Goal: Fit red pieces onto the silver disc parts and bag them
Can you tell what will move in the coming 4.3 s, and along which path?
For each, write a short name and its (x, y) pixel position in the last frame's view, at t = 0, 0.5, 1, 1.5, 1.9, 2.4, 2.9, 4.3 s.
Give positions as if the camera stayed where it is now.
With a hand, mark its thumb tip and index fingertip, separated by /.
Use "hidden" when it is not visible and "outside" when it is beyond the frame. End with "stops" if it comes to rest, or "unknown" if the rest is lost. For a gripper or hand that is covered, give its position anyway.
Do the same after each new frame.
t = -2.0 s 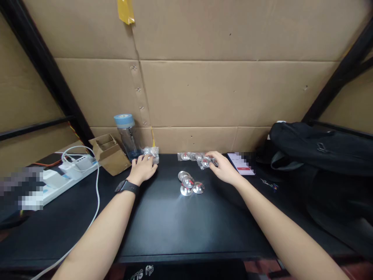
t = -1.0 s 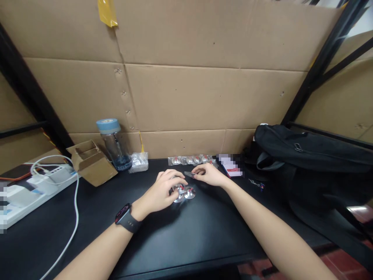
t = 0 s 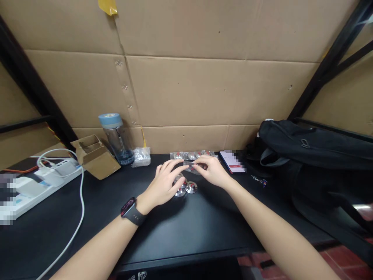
small clear plastic bag: (192, 167) (184, 174) (184, 172) (181, 169) (182, 173) (184, 166) (158, 148) hidden
small clear plastic bag: (176, 156) (176, 156) (176, 156) (176, 156) (176, 156) (176, 156) (176, 156) (170, 161)
silver disc with red piece: hidden (185, 175) (184, 193) stops
left hand: (182, 178)/(190, 168) (175, 172)/(176, 171) (179, 171)/(180, 171) (177, 167)/(170, 171) (177, 170)/(177, 169) (189, 191)/(188, 169) (156, 159)/(162, 157) (163, 166)/(167, 157)
right hand: (194, 165)/(192, 167) (190, 168)/(189, 168) (192, 165)/(191, 156) (189, 169)/(188, 167) (188, 172)/(187, 167) (190, 168)/(188, 154) (192, 168)/(189, 157) (173, 153)/(170, 153)

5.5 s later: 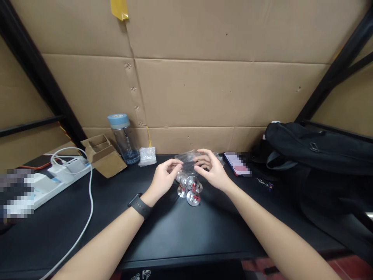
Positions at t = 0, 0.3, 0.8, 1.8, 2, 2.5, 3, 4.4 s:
small clear plastic bag: (187, 166) (186, 170) (186, 169) (152, 147) (148, 154) hidden hidden hidden
small clear plastic bag: (191, 157) (191, 157) (191, 157) (191, 157) (191, 157) (191, 157) (191, 156) (193, 178)
silver disc with red piece: hidden hidden hidden hidden (194, 157) (194, 157) hidden (194, 182)
left hand: (182, 165)/(183, 165) (180, 164)/(179, 160) (186, 174)/(188, 158) (153, 157)/(157, 154) (148, 163)/(151, 162) (153, 165)/(153, 161) (154, 165)/(152, 167) (188, 175)/(191, 173)
right hand: (195, 167)/(198, 152) (193, 171)/(193, 169) (191, 178)/(188, 161) (198, 165)/(193, 155) (200, 163)/(195, 154) (201, 166)/(196, 157) (195, 161)/(190, 156) (193, 169)/(192, 163)

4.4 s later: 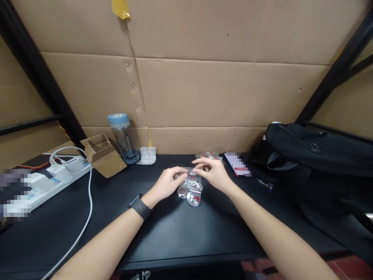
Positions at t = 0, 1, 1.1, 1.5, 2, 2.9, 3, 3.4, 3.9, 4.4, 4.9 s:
small clear plastic bag: (193, 178) (185, 174) (185, 174) (187, 171) (188, 175) (160, 149) (146, 148) hidden hidden hidden hidden
small clear plastic bag: (204, 156) (204, 156) (204, 156) (204, 156) (204, 156) (204, 156) (204, 156) (204, 156) (201, 164) (200, 167) (196, 170)
silver disc with red piece: (194, 183) (185, 172) (186, 173) (183, 205) stops
silver disc with red piece: hidden hidden hidden hidden hidden hidden hidden (203, 158) (201, 164) (199, 167) (196, 171)
left hand: (188, 175)/(191, 174) (181, 166)/(184, 164) (181, 165)/(184, 164) (183, 170)/(184, 165) (186, 170)/(186, 167) (159, 159)/(165, 157) (148, 157)/(153, 154) (147, 164)/(151, 160) (155, 162)/(160, 157) (164, 167)/(172, 162) (186, 174)/(190, 178)
right hand: (193, 170)/(192, 164) (195, 167)/(196, 167) (195, 167)/(196, 167) (197, 163)/(198, 164) (191, 172)/(192, 168) (196, 163)/(193, 160) (199, 161)/(196, 158) (216, 160)/(211, 154) (203, 164)/(198, 161) (203, 167)/(199, 164) (199, 166)/(195, 165)

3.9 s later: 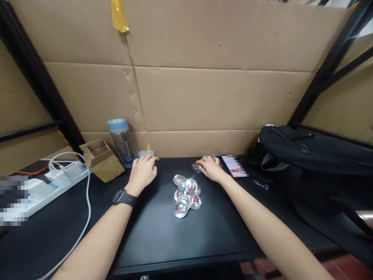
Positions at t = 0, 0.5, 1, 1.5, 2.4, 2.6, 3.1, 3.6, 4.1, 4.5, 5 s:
small clear plastic bag: (198, 166) (197, 170) (191, 172) (188, 178) (185, 174) (185, 172) (189, 165) (151, 153) hidden hidden hidden
silver disc with red piece: (199, 166) (197, 169) (193, 174) (188, 185) hidden hidden (191, 188) stops
left hand: (153, 166)/(158, 161) (162, 171)/(170, 165) (184, 177)/(187, 180) (183, 178)/(185, 177) (182, 173)/(171, 168) (181, 173)/(173, 171) (189, 187)/(191, 173) (151, 161)/(156, 161) (141, 171)/(148, 165) (141, 168)/(147, 162) (157, 166)/(160, 163)
right hand: (201, 167)/(196, 163) (201, 170)/(197, 167) (196, 169)/(192, 168) (193, 172)/(191, 169) (191, 174)/(188, 175) (191, 176)/(187, 165) (194, 168)/(191, 155) (196, 169)/(199, 167) (215, 150)/(223, 162) (215, 165)/(211, 162) (214, 169)/(213, 166)

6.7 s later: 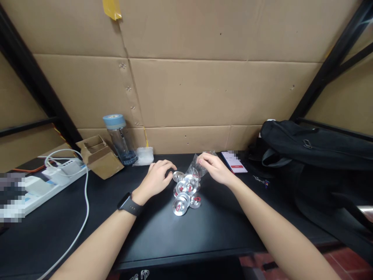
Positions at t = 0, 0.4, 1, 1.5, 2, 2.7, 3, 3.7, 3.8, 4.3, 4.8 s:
small clear plastic bag: (196, 167) (190, 164) (185, 162) (184, 163) (185, 159) (147, 152) hidden hidden hidden hidden hidden
small clear plastic bag: (209, 154) (209, 154) (209, 154) (209, 154) (209, 154) (209, 154) (209, 154) (208, 157) (207, 158) (209, 160) (199, 171)
silver disc with red piece: (200, 170) (207, 175) stops
silver disc with red piece: (209, 155) (209, 155) (209, 155) (209, 155) (209, 155) (209, 155) (209, 155) (210, 158) (210, 159) (211, 161) (202, 174)
left hand: (171, 172)/(176, 171) (176, 166)/(179, 161) (184, 173)/(185, 167) (184, 173)/(184, 159) (188, 187)/(190, 168) (146, 159)/(152, 158) (143, 165)/(148, 161) (148, 166)/(150, 160) (148, 166)/(150, 161) (150, 162)/(154, 160) (165, 168)/(174, 166)
right hand: (199, 159)/(199, 167) (204, 155)/(201, 163) (193, 168)/(198, 154) (193, 167)/(192, 164) (191, 171)/(187, 159) (198, 166)/(195, 151) (206, 160)/(203, 151) (212, 162)/(207, 156) (212, 162)/(207, 157) (210, 156)/(209, 160) (199, 163)/(197, 166)

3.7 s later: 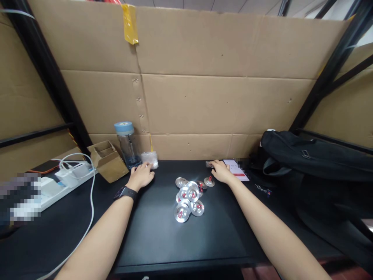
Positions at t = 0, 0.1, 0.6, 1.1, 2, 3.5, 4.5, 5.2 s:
small clear plastic bag: (210, 164) (209, 165) (211, 167) (202, 177) (197, 175) (191, 167) (192, 171) (191, 173)
silver disc with red piece: (212, 166) (212, 166) (213, 168) (205, 181) (210, 193) stops
left hand: (151, 171)/(153, 166) (152, 171)/(154, 167) (154, 168)/(157, 166) (169, 173)/(177, 172) (189, 180)/(187, 171) (186, 186)/(194, 181) (149, 168)/(154, 160) (152, 169)/(156, 166)
right hand: (214, 170)/(209, 164) (214, 169)/(209, 164) (212, 163)/(211, 167) (202, 170)/(199, 173) (200, 169)/(200, 163) (193, 178)/(194, 164) (196, 175)/(197, 162) (195, 178)/(194, 165)

